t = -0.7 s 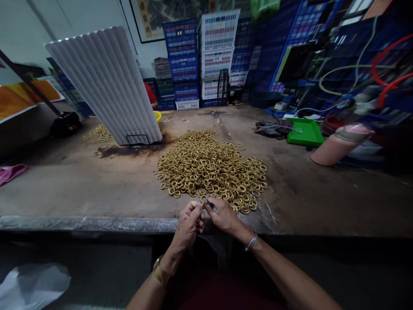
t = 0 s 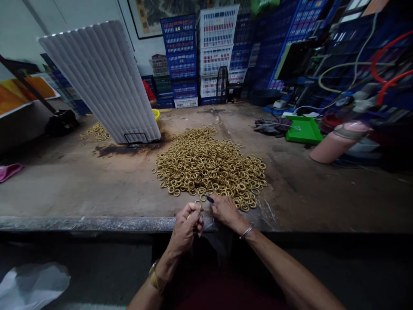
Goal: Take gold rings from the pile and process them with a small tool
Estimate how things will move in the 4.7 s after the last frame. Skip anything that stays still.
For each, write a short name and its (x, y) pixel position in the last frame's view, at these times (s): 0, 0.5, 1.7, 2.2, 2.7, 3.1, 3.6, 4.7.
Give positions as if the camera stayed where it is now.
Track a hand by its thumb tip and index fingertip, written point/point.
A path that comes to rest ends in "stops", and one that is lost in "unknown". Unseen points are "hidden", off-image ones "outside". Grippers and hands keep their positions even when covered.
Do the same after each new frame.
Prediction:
small dark snips: (210, 200) (198, 204) (207, 201) (209, 201) (201, 213) (199, 212) (206, 199) (206, 199)
gold ring: (198, 205) (180, 220) hidden hidden hidden hidden hidden hidden
left hand: (200, 208)/(200, 210) (181, 208)/(183, 209) (197, 206)/(197, 207) (198, 208)/(199, 216) (196, 207)/(197, 213) (194, 207)/(195, 216) (195, 212)/(196, 219) (192, 205)/(195, 209)
right hand: (213, 205)/(208, 202) (198, 207)/(198, 201) (199, 204)/(202, 212) (201, 203)/(202, 209) (206, 215)/(201, 215) (204, 214)/(201, 213) (210, 205)/(207, 201) (197, 202)/(198, 204)

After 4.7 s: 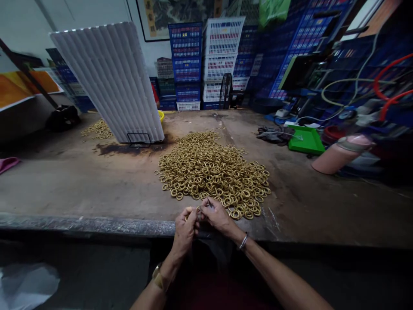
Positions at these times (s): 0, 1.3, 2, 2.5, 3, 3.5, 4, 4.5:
small dark snips: (210, 204) (206, 205) (213, 196) (215, 203) (213, 207) (216, 213) (222, 221) (229, 228)
gold ring: (199, 211) (198, 213) (191, 223) hidden hidden hidden hidden hidden
gold ring: hidden hidden (203, 198) (200, 209) (201, 211) (206, 215) (212, 230) (218, 235)
left hand: (197, 210)/(199, 215) (195, 214)/(196, 221) (194, 213)/(195, 209) (199, 210)/(199, 209) (200, 212)/(201, 214) (206, 218)/(206, 219) (214, 231)/(214, 232) (217, 237)/(218, 243)
right hand: (201, 207)/(202, 209) (208, 209)/(205, 206) (206, 197)/(205, 200) (202, 204)/(203, 209) (201, 210)/(203, 217) (206, 214)/(208, 221) (212, 221)/(213, 228) (220, 229)/(221, 238)

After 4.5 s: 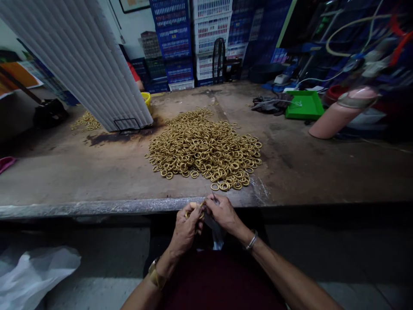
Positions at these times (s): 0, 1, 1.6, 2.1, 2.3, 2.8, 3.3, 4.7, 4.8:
small dark snips: (215, 199) (205, 212) (194, 179) (192, 176) (195, 176) (198, 174) (204, 183) (198, 200) (198, 198)
gold ring: hidden hidden hidden hidden hidden (195, 182) (195, 187) (192, 194) (192, 194)
left hand: (200, 207)/(203, 213) (201, 212)/(200, 220) (205, 233)/(200, 237) unknown
right hand: (206, 200)/(207, 208) (209, 215)/(205, 217) (198, 184)/(195, 177) (196, 180)/(196, 174) (197, 179)/(198, 174) (199, 178)/(198, 175) (199, 185)/(194, 182) (200, 203)/(196, 204) (201, 201)/(196, 201)

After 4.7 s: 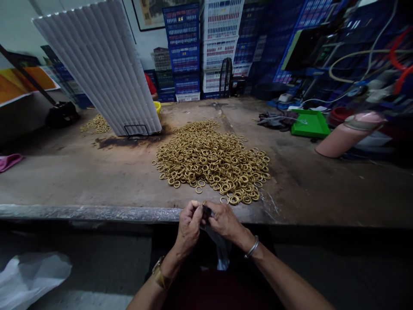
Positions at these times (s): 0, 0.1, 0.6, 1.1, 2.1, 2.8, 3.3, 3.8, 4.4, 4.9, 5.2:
small dark snips: (207, 212) (207, 210) (196, 188) (198, 189) (205, 213) (203, 202) (199, 183) (211, 195) (210, 197) (213, 199) (205, 209)
gold ring: (203, 206) (203, 206) (190, 209) (187, 217) hidden hidden hidden hidden hidden hidden hidden
gold ring: hidden hidden hidden (197, 196) (200, 209) (197, 208) (183, 221) hidden hidden hidden hidden
left hand: (203, 206)/(204, 212) (203, 207)/(203, 213) (188, 206)/(190, 208) (190, 201)/(191, 203) (200, 207)/(202, 218) (196, 207)/(197, 215) (186, 205)/(189, 208) (188, 201)/(187, 204) (197, 204)/(198, 211) stops
right hand: (209, 216)/(204, 216) (210, 213)/(204, 213) (196, 190)/(200, 187) (199, 192)/(198, 189) (201, 203)/(204, 210) (207, 207)/(202, 205) (204, 187)/(203, 185) (203, 200)/(205, 204) (201, 201)/(205, 207) (205, 201)/(205, 205) (204, 211)/(201, 214)

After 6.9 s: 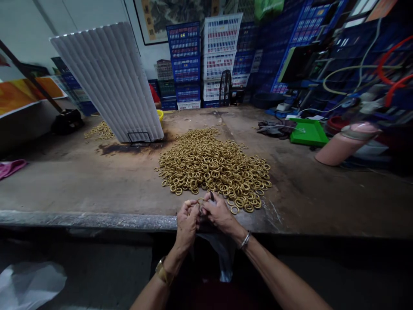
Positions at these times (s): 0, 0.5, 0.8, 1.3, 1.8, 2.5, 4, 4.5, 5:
small dark snips: (212, 197) (211, 204) (212, 201) (206, 213) (222, 214) (218, 204) (210, 221) (220, 207) (214, 204)
gold ring: (201, 202) (201, 207) (202, 209) (202, 210) (187, 222) hidden hidden hidden hidden
gold ring: hidden hidden hidden hidden (214, 222) (211, 211) (206, 216) (212, 246) hidden
left hand: (199, 204)/(197, 203) (204, 211)/(205, 213) (202, 209)/(202, 215) (201, 210)/(201, 215) (187, 209)/(189, 214) (198, 213)/(197, 209) (204, 213)/(205, 218) (215, 250)/(212, 256) (217, 240)/(214, 252)
right hand: (201, 201)/(205, 202) (202, 204)/(205, 207) (204, 202)/(206, 208) (209, 218)/(205, 219) (217, 217)/(217, 212) (211, 207)/(211, 209) (213, 225)/(208, 224) (218, 209)/(219, 205) (215, 208)/(215, 203)

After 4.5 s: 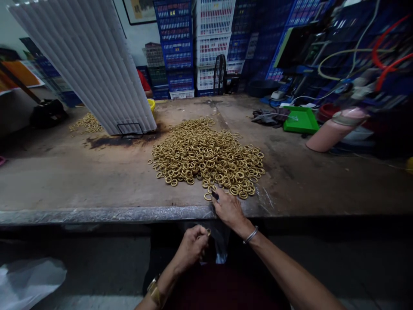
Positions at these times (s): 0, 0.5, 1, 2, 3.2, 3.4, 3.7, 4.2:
small dark snips: (215, 195) (209, 193) (216, 193) (205, 208) (214, 194) (211, 195) (210, 200) (211, 200)
gold ring: (208, 196) (208, 196) (207, 204) (202, 202) (191, 217) hidden hidden hidden
left hand: (211, 236)/(209, 242) (213, 226)/(211, 238) (204, 207)/(209, 202) (203, 203)/(202, 207) (196, 199)/(196, 200) (198, 199)/(198, 204) (201, 204)/(202, 209) (198, 201)/(201, 207)
right hand: (214, 198)/(214, 194) (210, 197)/(211, 192) (207, 201)/(210, 201) (209, 211)/(204, 211) (205, 195)/(206, 196) (201, 197)/(204, 200) (200, 199)/(204, 203) (205, 199)/(205, 205)

